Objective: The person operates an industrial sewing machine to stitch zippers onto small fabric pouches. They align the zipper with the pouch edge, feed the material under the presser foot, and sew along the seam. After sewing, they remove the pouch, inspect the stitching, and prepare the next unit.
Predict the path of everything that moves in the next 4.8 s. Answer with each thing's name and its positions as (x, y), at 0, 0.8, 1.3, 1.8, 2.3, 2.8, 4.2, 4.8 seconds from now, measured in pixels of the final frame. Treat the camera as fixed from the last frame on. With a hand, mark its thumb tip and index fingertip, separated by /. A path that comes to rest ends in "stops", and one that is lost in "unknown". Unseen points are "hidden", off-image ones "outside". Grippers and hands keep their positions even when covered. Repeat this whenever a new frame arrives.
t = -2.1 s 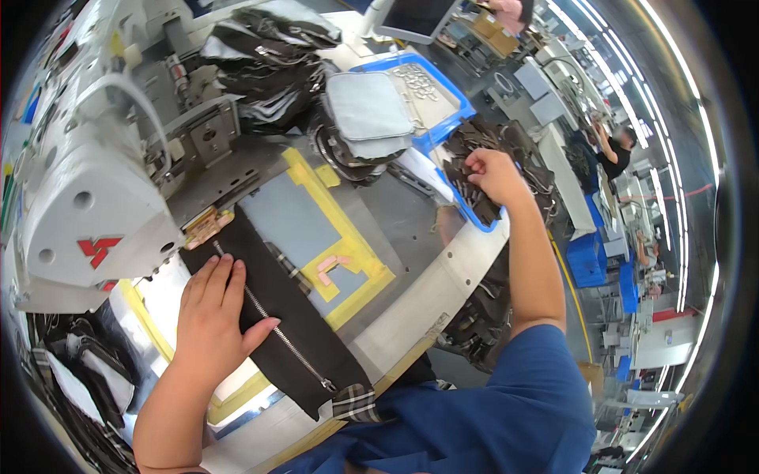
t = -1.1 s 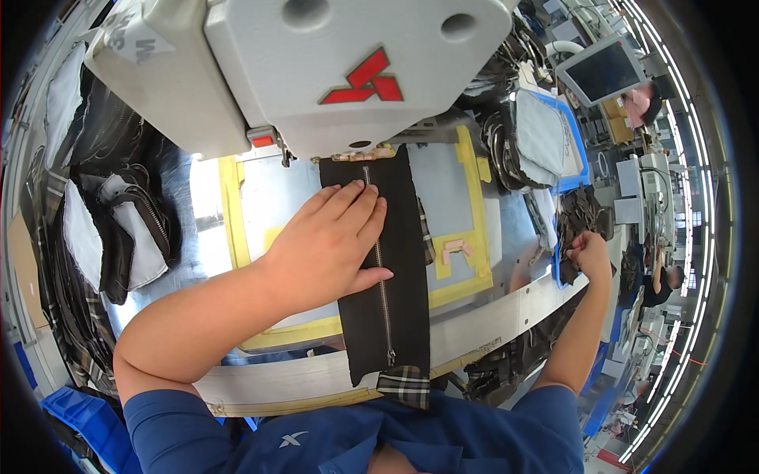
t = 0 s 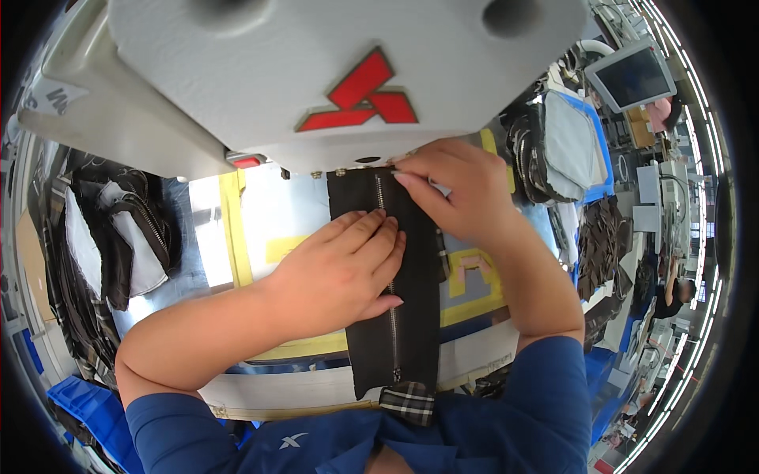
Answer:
black zippered fabric panel with plaid lining: (393, 282) (391, 281) (392, 282) (388, 281) (367, 279) (353, 283) (379, 285) (380, 282)
small dark brown fabric tab: (393, 169) (381, 193) (380, 182) (377, 181) (356, 175) (341, 179) hidden hidden
left hand: (393, 299)/(398, 236) (393, 299)/(398, 238) (379, 268)/(376, 199) (376, 269)/(368, 197) (368, 258)/(341, 195) (363, 266)/(331, 201) (360, 263)/(358, 188) (368, 259)/(361, 192)
right hand: (405, 180)/(405, 167) (397, 205)/(397, 193) (395, 203)/(394, 193) (400, 213)/(396, 202) (381, 196)/(375, 186) (371, 198)/(361, 190) (429, 230)/(420, 210) (570, 175)/(568, 168)

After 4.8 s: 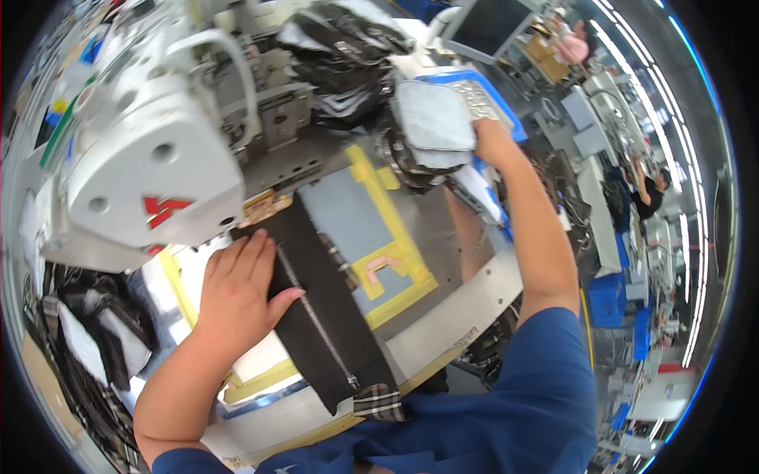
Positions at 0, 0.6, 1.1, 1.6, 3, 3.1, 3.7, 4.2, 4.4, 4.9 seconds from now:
black zippered fabric panel with plaid lining: (311, 308) (321, 304) (319, 306) (322, 306) (315, 304) (315, 305) (297, 312) (302, 310) (293, 315) (293, 315)
silver metal D-ring: hidden (449, 98) (276, 237) (280, 236) hidden hidden hidden hidden hidden hidden
left hand: (295, 293)/(266, 242) (306, 301)/(286, 258) (308, 304)/(284, 247) (311, 305)/(282, 246) (297, 300)/(273, 241) (296, 299)/(272, 241) (286, 292)/(250, 242) (288, 291)/(251, 243) (285, 294)/(248, 248) (292, 297)/(246, 239)
right hand: (475, 143)/(471, 137) (450, 98)/(445, 81) (294, 227)/(287, 223) (295, 228)/(292, 221) (296, 237)/(284, 221) (296, 236)/(284, 221) (275, 237)/(266, 226) (278, 239)/(275, 231) (274, 244)/(271, 236) (277, 273)/(263, 231)

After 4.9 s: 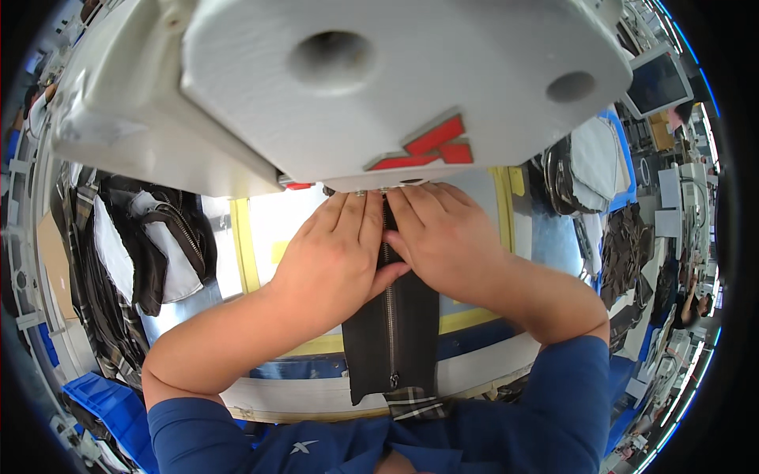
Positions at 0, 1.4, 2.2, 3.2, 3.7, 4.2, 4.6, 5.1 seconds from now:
black zippered fabric panel with plaid lining: (390, 292) (396, 294) (393, 293) (399, 355) stops
small black zip pouch with pale gray backing: (115, 251) (115, 251) (115, 251) (372, 310) (384, 286) (387, 300) stops
left hand: (397, 273)/(373, 193) (400, 300)/(372, 192) (401, 293)/(362, 190) (367, 377)/(369, 370) (345, 243)/(354, 231) (358, 271)/(368, 245) (364, 266)/(370, 249) (363, 261)/(368, 250)
right hand: (392, 242)/(396, 191) (382, 269)/(397, 187) (385, 268)/(398, 181) (386, 270)/(373, 224) (401, 248)/(407, 232) (410, 266)/(402, 255) (409, 260)/(404, 253) (400, 261)/(399, 247)

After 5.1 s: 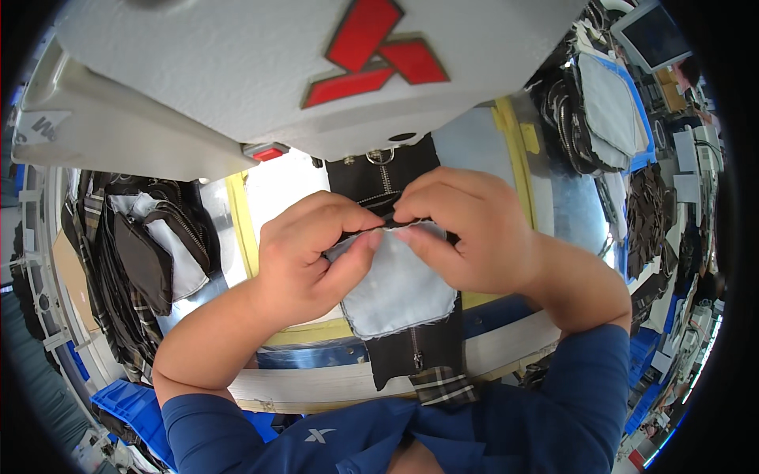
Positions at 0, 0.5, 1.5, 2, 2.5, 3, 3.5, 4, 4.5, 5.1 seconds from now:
small black zip pouch with pale gray backing: (396, 280) (398, 277) (393, 228) (379, 214) (347, 215) (354, 209) (377, 207) (374, 205) (369, 202) (367, 205)
left hand: (369, 237)/(373, 224) (369, 235)/(373, 223) (345, 173)/(328, 170) (331, 157)/(324, 136) (314, 156)/(307, 134) (328, 152)/(323, 127) (328, 155)/(321, 137) (314, 166)/(315, 141) (301, 168)/(308, 147) (288, 184)/(296, 152)
right hand: (409, 234)/(405, 218) (407, 227)/(404, 217) (394, 154)/(405, 151) (391, 143)/(407, 142) (405, 146)/(396, 143) (404, 143)/(394, 137) (394, 129)/(408, 128) (397, 130)/(414, 131) (398, 133)/(413, 135) (394, 135)/(406, 137)

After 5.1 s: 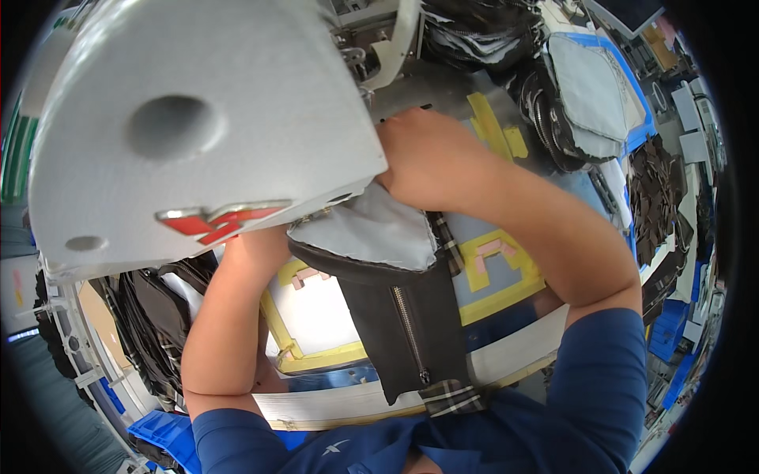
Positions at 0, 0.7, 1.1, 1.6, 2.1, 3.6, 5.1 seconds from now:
black zippered fabric panel with plaid lining: (397, 296) (412, 299) (404, 305) (412, 314) (407, 316) (420, 295) (319, 405)
small black zip pouch with pale gray backing: (365, 231) (400, 240) (391, 232) (387, 225) (379, 232) (396, 207) outside
left hand: (288, 221)/(291, 192) (394, 310)/(378, 244) (370, 295)/(373, 238) (368, 282)/(379, 225) (361, 290)/(373, 236) (405, 283)/(411, 246) unknown
right hand: (375, 165)/(390, 163) (390, 159)/(389, 149) (399, 168)/(383, 150) (413, 173)/(397, 150) (383, 168)/(379, 151) (406, 149)/(414, 144) (429, 427)/(397, 401)

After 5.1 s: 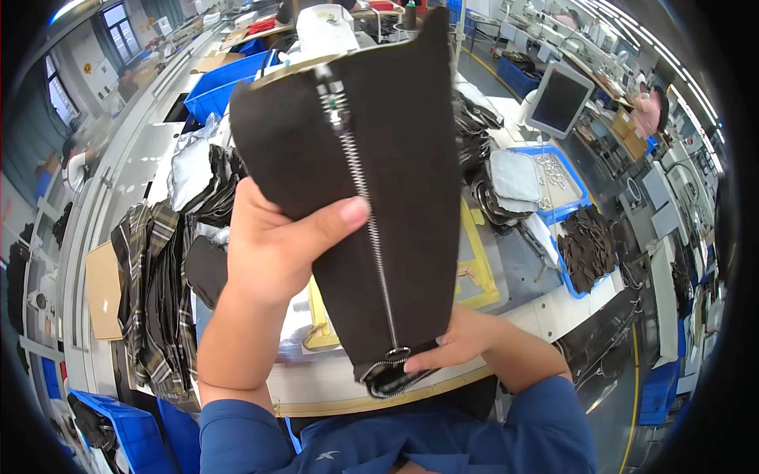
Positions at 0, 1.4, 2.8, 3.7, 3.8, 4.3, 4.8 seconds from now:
black zippered fabric panel with plaid lining: (370, 219) (382, 286) (412, 274) stops
silver metal D-ring: (397, 354) (398, 343) (395, 338) (399, 333) (399, 332) hidden hidden
small black zip pouch with pale gray backing: (391, 379) (408, 378) (403, 371) (408, 364) (409, 363) (414, 363) (415, 356)
left hand: (361, 207)/(362, 167) (371, 249)/(368, 228) (403, 307)/(407, 275) (381, 306)/(403, 297) (382, 310)/(402, 296) (379, 315)/(403, 313) (376, 317)/(395, 325)
right hand: (405, 370)/(382, 342) (393, 231)/(381, 227) (420, 289)/(414, 226) (400, 286)/(391, 248) (401, 286)/(391, 249) (406, 294)/(402, 271) (400, 292)/(391, 261)

